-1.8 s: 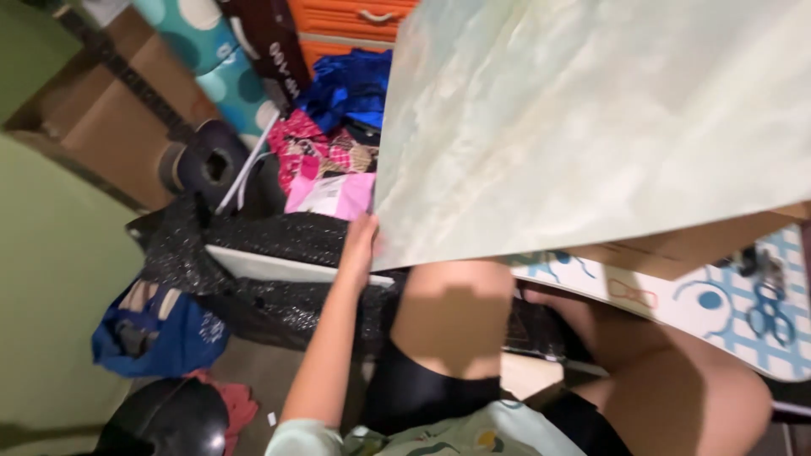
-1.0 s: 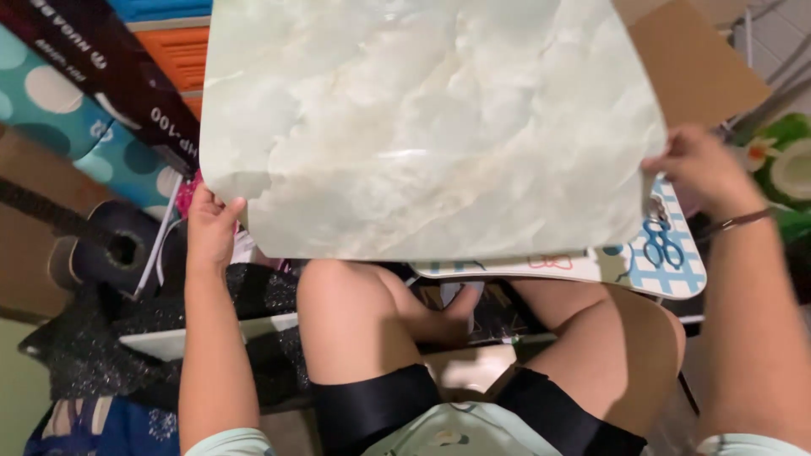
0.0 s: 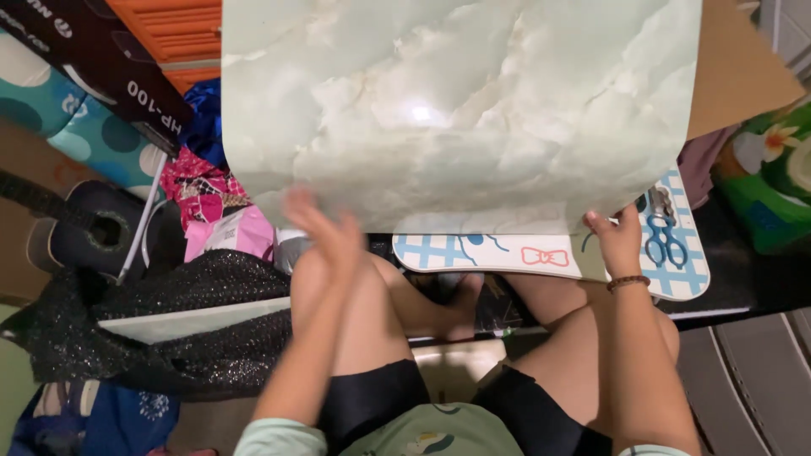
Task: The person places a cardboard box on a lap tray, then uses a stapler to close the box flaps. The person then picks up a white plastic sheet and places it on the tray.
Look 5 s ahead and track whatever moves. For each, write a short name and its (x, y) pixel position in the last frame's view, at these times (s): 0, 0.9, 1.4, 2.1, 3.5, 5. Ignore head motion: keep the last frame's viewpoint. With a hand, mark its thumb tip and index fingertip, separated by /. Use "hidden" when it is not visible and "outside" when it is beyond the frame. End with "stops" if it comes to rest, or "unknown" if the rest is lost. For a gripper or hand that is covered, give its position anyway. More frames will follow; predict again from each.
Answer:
left hand: (341, 209)/(302, 185) (381, 216)/(382, 218) (385, 218)/(383, 220) (373, 215)/(371, 214) (335, 201)/(284, 205) (416, 206)/(409, 205)
right hand: (589, 213)/(603, 202) (584, 217)/(604, 219) (588, 206)/(618, 187) (605, 192)/(613, 185) (657, 201)/(661, 205) (703, 202)/(762, 186)

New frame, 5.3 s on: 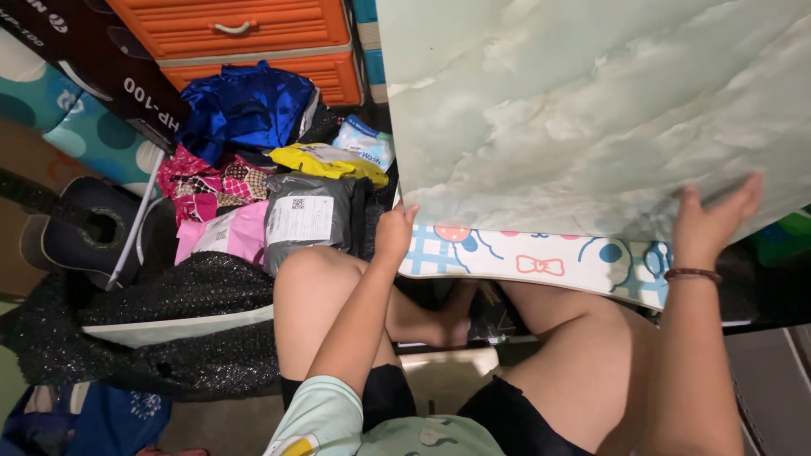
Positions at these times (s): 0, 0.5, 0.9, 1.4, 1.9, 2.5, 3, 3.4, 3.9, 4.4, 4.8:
left hand: (417, 206)/(410, 200) (423, 167)/(410, 130) (425, 168)/(418, 141) (415, 169)/(406, 145) (418, 190)/(390, 149) (418, 214)/(410, 198) (414, 212)/(408, 199) (413, 212)/(407, 201) (404, 209)/(399, 196) (405, 201)/(393, 181) (396, 199)/(390, 168)
right hand: (686, 194)/(754, 181) (595, 191)/(663, 152) (584, 219)/(655, 187) (630, 226)/(691, 214) (595, 232)/(666, 219) (589, 241)/(646, 224) (634, 222)/(676, 222) (717, 207)/(718, 200) (714, 204)/(699, 189) (715, 179)/(702, 170) (704, 179)/(681, 164)

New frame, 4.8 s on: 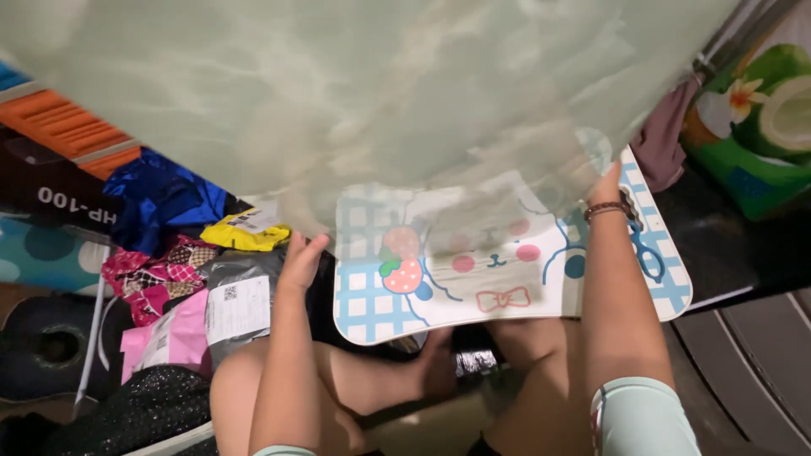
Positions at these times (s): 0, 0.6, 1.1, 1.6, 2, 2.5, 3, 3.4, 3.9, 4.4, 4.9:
brown cardboard box: hidden hidden (499, 134) (496, 113) (478, 110) (480, 109) (481, 108) (483, 108) hidden hidden hidden
black stapler: hidden hidden (557, 151) (557, 151) (557, 151) (553, 148) (564, 188) stops
left hand: (324, 238)/(315, 207) (290, 217)/(304, 198) (195, 223)/(207, 196) (195, 220)/(208, 188) (198, 222)/(207, 187) (197, 221)/(208, 197) (197, 221)/(208, 197) (189, 213)/(197, 193) (187, 220)/(194, 203) (206, 220)/(219, 200) (229, 234)/(234, 216)
right hand: (619, 132)/(595, 123) (582, 124)/(560, 119) (496, 213)/(496, 184) (497, 175)/(497, 153) (507, 149)/(520, 139) (494, 150)/(535, 161) (514, 142)/(514, 157) (490, 158)/(487, 141) (491, 164)/(487, 159) (501, 206)/(498, 187) (518, 214)/(509, 192)

